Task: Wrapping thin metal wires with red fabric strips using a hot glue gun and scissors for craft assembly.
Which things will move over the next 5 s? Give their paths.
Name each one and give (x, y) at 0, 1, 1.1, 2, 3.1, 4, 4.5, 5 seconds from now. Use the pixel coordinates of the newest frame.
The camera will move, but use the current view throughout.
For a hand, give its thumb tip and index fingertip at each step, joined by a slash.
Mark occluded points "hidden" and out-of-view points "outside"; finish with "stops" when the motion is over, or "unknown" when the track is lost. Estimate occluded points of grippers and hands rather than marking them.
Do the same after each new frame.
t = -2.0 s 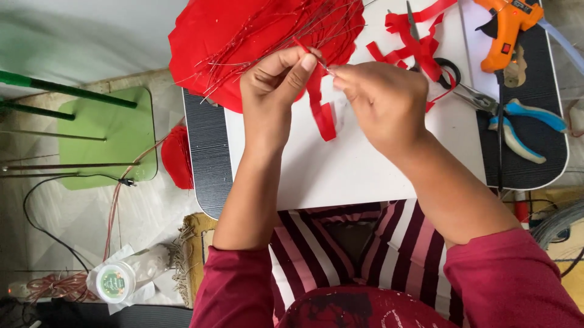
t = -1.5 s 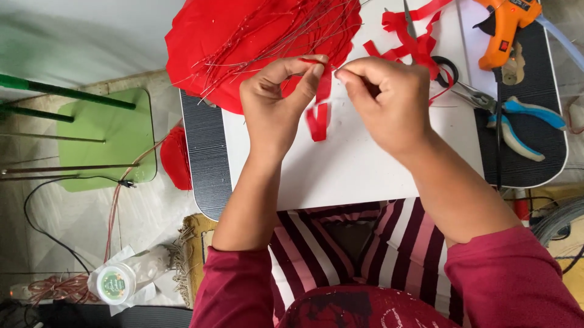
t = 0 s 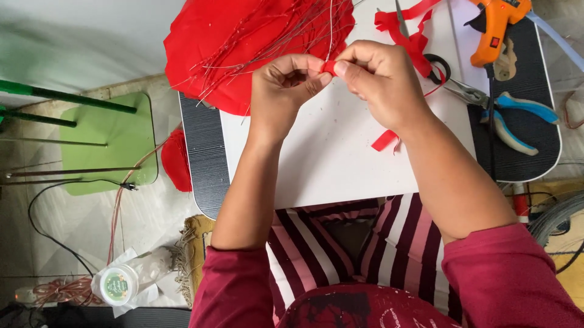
thin metal wire: (330, 44) (334, 48) (331, 46) (334, 47) (349, 49) (304, 10) (299, 11) (303, 16)
long red fabric strip: (381, 140) (372, 91) (370, 88) (371, 90) (379, 89) (352, 61) (345, 60) (346, 66)
orange hot glue gun: (499, 16) (499, 16) (499, 16) (499, 16) (499, 16) outside (397, 32) (382, 40)
left hand: (331, 77)/(323, 68) (331, 74)/(331, 73) (328, 72)/(328, 71) (331, 70)/(334, 69) (337, 81)/(339, 71) (302, 53)/(298, 41) (298, 52)/(294, 41) (298, 55)/(297, 41)
right hand: (337, 69)/(339, 80) (334, 66)/(336, 54) (341, 62)/(346, 71) (336, 64)/(338, 67) (345, 68)/(360, 60) (518, 1)/outside (386, 74)/(380, 48) (375, 79)/(379, 66)

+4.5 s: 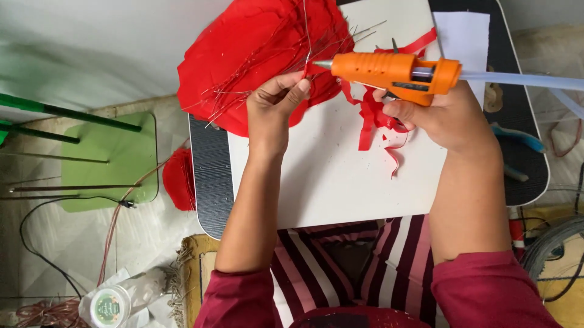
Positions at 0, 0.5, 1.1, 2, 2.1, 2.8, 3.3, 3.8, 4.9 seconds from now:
thin metal wire: (309, 50) (312, 54) (316, 55) (318, 57) (318, 57) (327, 59) (337, 69) (335, 68) (350, 93)
long red fabric strip: (349, 93) (350, 98) (349, 97) (350, 99) (349, 99) (353, 106) (358, 106) (372, 112) (373, 107)
orange hot glue gun: (397, 73) (383, 78) (389, 73) (396, 71) (400, 68) (492, 68) (483, 38) (498, 58) (498, 58)
left hand: (307, 84)/(304, 75) (307, 87)/(306, 75) (310, 88)/(309, 78) (313, 88)/(311, 80) (312, 89)/(310, 80) (319, 92)/(318, 84) (328, 104)/(327, 92) (331, 102)/(331, 92) (343, 115)/(344, 113)
right hand: (387, 107)/(381, 83) (376, 110)/(379, 99) (380, 105)/(386, 97) (384, 102)/(390, 95) (386, 100)/(393, 90) (507, 37)/(516, 46) (483, 40)/(510, 52) (346, 83)/(351, 95) (351, 80)/(357, 94)

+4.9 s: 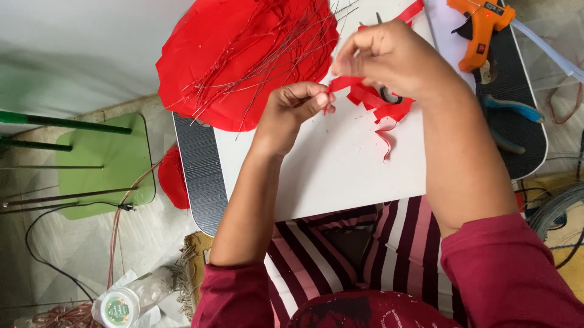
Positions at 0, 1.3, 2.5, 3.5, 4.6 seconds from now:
thin metal wire: (332, 75) (344, 70) (343, 77) (328, 78) (331, 57)
long red fabric strip: (358, 87) (362, 91) (363, 92) (361, 99) (364, 70)
left hand: (327, 99)/(328, 97) (330, 91)/(333, 87) (329, 91)/(338, 85) (328, 91)/(319, 85) (321, 87)/(325, 78)
right hand: (330, 61)/(339, 75) (342, 61)/(358, 76) (343, 69)/(350, 73) (332, 71)/(336, 74) (425, 12)/(419, 43)

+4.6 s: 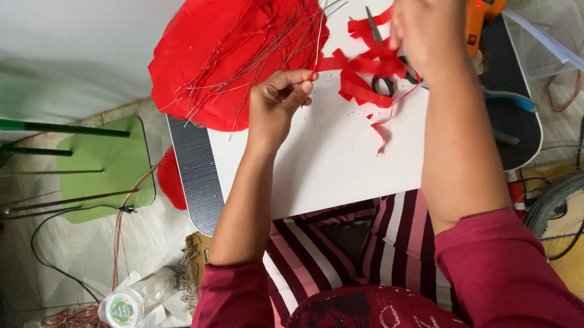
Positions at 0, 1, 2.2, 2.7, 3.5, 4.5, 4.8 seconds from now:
thin metal wire: (318, 53) (318, 64) (276, 42) (281, 46) (286, 45) stops
long red fabric strip: (351, 65) (357, 91) (330, 60) stops
orange hot glue gun: (480, 13) (480, 13) (389, 23) (369, 35) (370, 31) stops
left hand: (309, 83)/(313, 74) (309, 82)/(309, 66) (271, 72)/(275, 60) (275, 73)/(279, 62) (278, 74)/(282, 61) (281, 75)/(285, 64) (282, 76)/(286, 65)
right hand: (411, 4)/(406, 36) (322, 61)/(325, 68) (393, 60)/(402, 29) (364, 65)/(368, 42) (369, 62)/(381, 44) (374, 57)/(381, 42) (372, 58)/(386, 46)

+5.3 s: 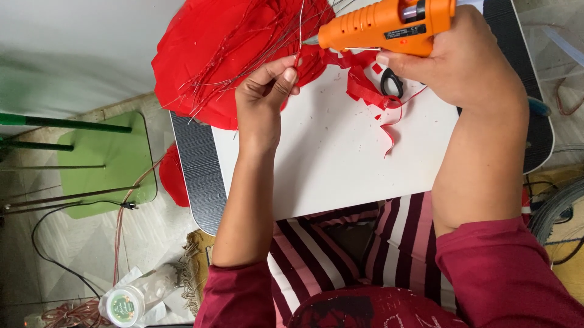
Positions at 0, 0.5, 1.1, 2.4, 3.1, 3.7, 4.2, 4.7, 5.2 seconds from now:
thin metal wire: (300, 40) (300, 40) (302, 33) (330, 48) (343, 63) (348, 70) stops
long red fabric strip: (347, 59) (346, 59) (356, 58) (358, 78) (359, 84) (366, 86) stops
orange hot glue gun: (391, 27) (395, 24) (505, 20) (508, 15) stops
left hand: (292, 70)/(295, 61) (293, 71)/(296, 60) (298, 69)/(298, 57) (315, 85)/(320, 73) (333, 96)/(335, 85) (340, 99)/(352, 90) (342, 100)/(328, 97) (341, 114)/(348, 110) (335, 95)/(351, 81)
right hand: (390, 58)/(392, 36) (392, 54)/(400, 38) outside/(476, 15) (342, 59)/(343, 64) (354, 62)/(356, 71) (344, 59)/(364, 72) (340, 60)/(352, 72) (339, 68)/(349, 72) (336, 61)/(345, 72)

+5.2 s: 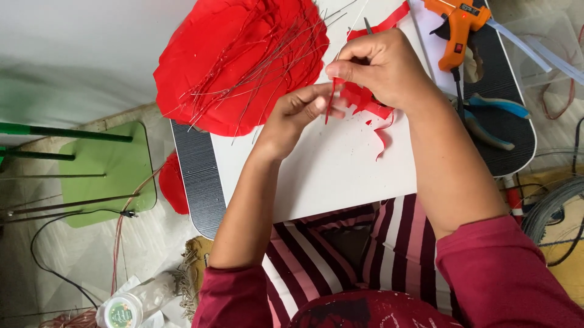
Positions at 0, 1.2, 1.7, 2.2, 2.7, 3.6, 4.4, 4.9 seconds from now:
thin metal wire: (335, 77) (291, 50) (264, 54) (319, 63) (284, 50) (310, 58) (326, 72) (328, 71)
long red fabric strip: (354, 94) (337, 62) (346, 62) (354, 83) (338, 52) (350, 64) (347, 87) (345, 95)
left hand: (325, 100)/(340, 88) (289, 91)/(285, 67) (263, 90)/(261, 64) (301, 101)/(305, 80) (282, 89)/(284, 66) (304, 93)/(309, 73) (323, 102)/(321, 90) (323, 102)/(310, 74)
right hand: (325, 69)/(334, 80) (373, 36)/(363, 2) (387, 53)/(414, 65) (334, 68)/(341, 65) outside/(429, 20) (355, 34)/(354, 26) (328, 55)/(336, 54) (399, 32)/(392, 36)

